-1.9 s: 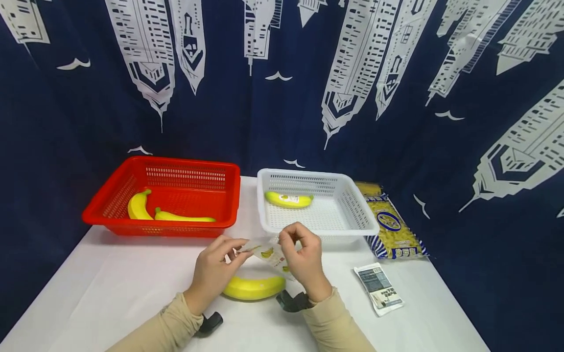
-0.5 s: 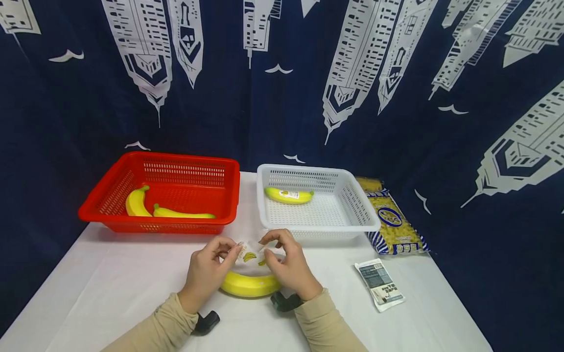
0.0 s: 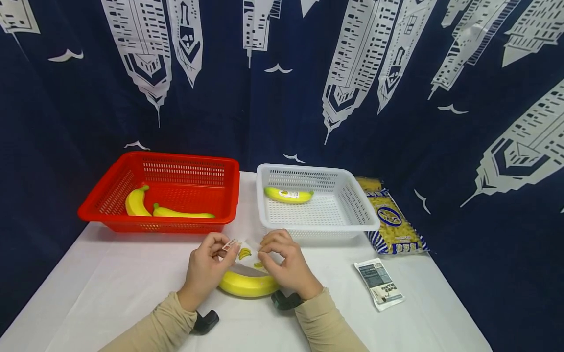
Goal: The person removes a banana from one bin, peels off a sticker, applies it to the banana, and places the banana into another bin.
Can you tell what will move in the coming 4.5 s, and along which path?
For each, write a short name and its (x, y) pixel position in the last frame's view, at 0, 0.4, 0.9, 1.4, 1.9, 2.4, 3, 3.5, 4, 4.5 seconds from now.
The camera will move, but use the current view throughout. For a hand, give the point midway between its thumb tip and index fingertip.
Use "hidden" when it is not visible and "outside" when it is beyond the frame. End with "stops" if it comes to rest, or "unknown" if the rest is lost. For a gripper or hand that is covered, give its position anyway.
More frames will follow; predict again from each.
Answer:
sticker backing strip: (256, 259) (259, 259) (263, 257) (266, 255) (269, 257) (271, 256) (278, 255) (272, 252) (273, 253) (274, 245)
banana label sticker: (238, 249) (241, 251) (245, 252) (247, 251) (244, 250) (246, 250) (244, 250) (248, 253) (249, 254) (252, 256)
right hand: (265, 256) (267, 254) (269, 251) (273, 251) (280, 253) (286, 253) (284, 249) (277, 254) (291, 258) (271, 253)

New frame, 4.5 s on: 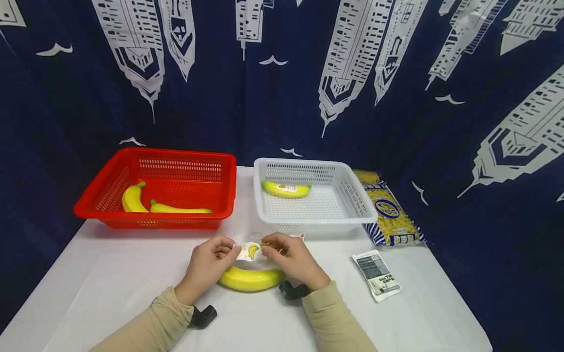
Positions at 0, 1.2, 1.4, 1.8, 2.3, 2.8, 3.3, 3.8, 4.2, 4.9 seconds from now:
banana label sticker: (249, 251) (257, 266) (256, 267) (255, 269) (257, 266) (256, 264) (256, 263) (255, 264) stops
left hand: (245, 250) (256, 262) (256, 261) (254, 264) (255, 267) (255, 265) (257, 264) (256, 268) stops
right hand: (269, 248) (270, 261) (268, 264) (268, 264) (269, 265) (268, 265) (268, 264) stops

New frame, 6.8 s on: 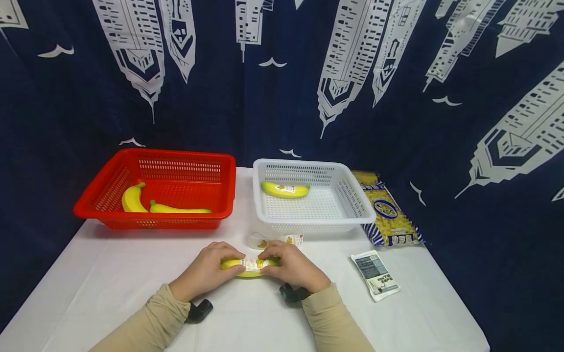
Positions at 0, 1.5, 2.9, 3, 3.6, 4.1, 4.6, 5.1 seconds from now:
yellow banana: (249, 268) (261, 270) (289, 203) (288, 204) (285, 203) (285, 201) (290, 200) (290, 200)
banana label sticker: (254, 264) (267, 268) (295, 201) stops
left hand: (250, 263) (257, 226) (267, 214) (267, 214) (267, 214) (267, 214) (268, 214) (215, 166)
right hand: (266, 266) (283, 270) (311, 202) (311, 203) (308, 205) (311, 201) (291, 181) (263, 189)

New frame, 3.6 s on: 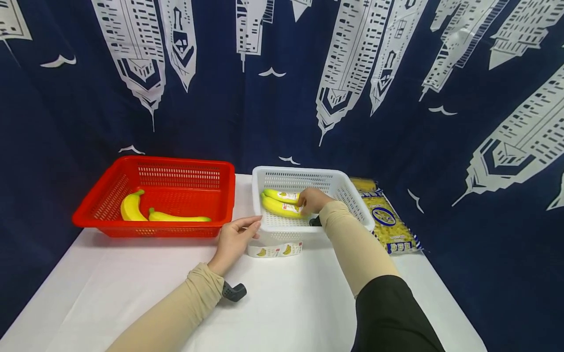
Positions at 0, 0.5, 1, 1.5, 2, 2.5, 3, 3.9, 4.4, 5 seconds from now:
yellow banana: (179, 218) (179, 218) (179, 218) (179, 218) (179, 218) (179, 218) (181, 219) (189, 217) (188, 211) (188, 206)
left hand: (267, 221) (267, 221) (267, 221) (215, 174) (168, 179) (159, 204) (162, 210) (172, 216) (173, 213) (176, 211)
right hand: (307, 211) (310, 207) (290, 188) (263, 197) (233, 219) stops

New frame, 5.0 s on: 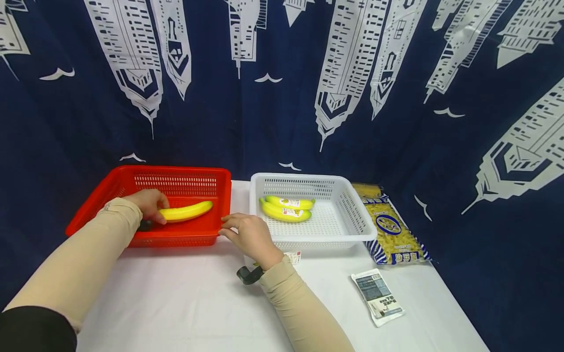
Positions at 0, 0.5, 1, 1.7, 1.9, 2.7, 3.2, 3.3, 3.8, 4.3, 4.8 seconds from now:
yellow banana: (183, 213) (183, 207) (203, 200) (248, 271) (249, 281) (243, 290) (242, 292) stops
sticker backing strip: (292, 257) (292, 257) (292, 257) (292, 257) (292, 257) (292, 257) (292, 257) (292, 257) (292, 257) (265, 260) (257, 260)
left hand: (173, 218) (173, 210) (191, 209) (230, 271) (232, 281) (230, 289) (229, 290) (229, 290) (229, 287) (230, 280) (237, 276)
right hand: (226, 229) (226, 229) (250, 201) (292, 259) (291, 272) (285, 284) (285, 286) (284, 284) (285, 258) (282, 258) (275, 263)

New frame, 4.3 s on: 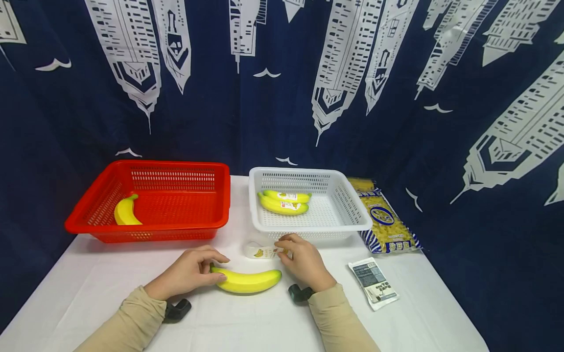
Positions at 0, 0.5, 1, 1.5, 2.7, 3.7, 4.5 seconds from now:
sticker backing strip: (266, 251) (258, 251) (244, 251) (238, 263) (237, 266) (236, 266) (246, 254)
left hand: (232, 271) (240, 266) (245, 258) (248, 263) (244, 264) (244, 264) (239, 261)
right hand: (282, 249) (276, 254) (257, 259) (252, 262) (247, 267) (247, 267) (259, 258)

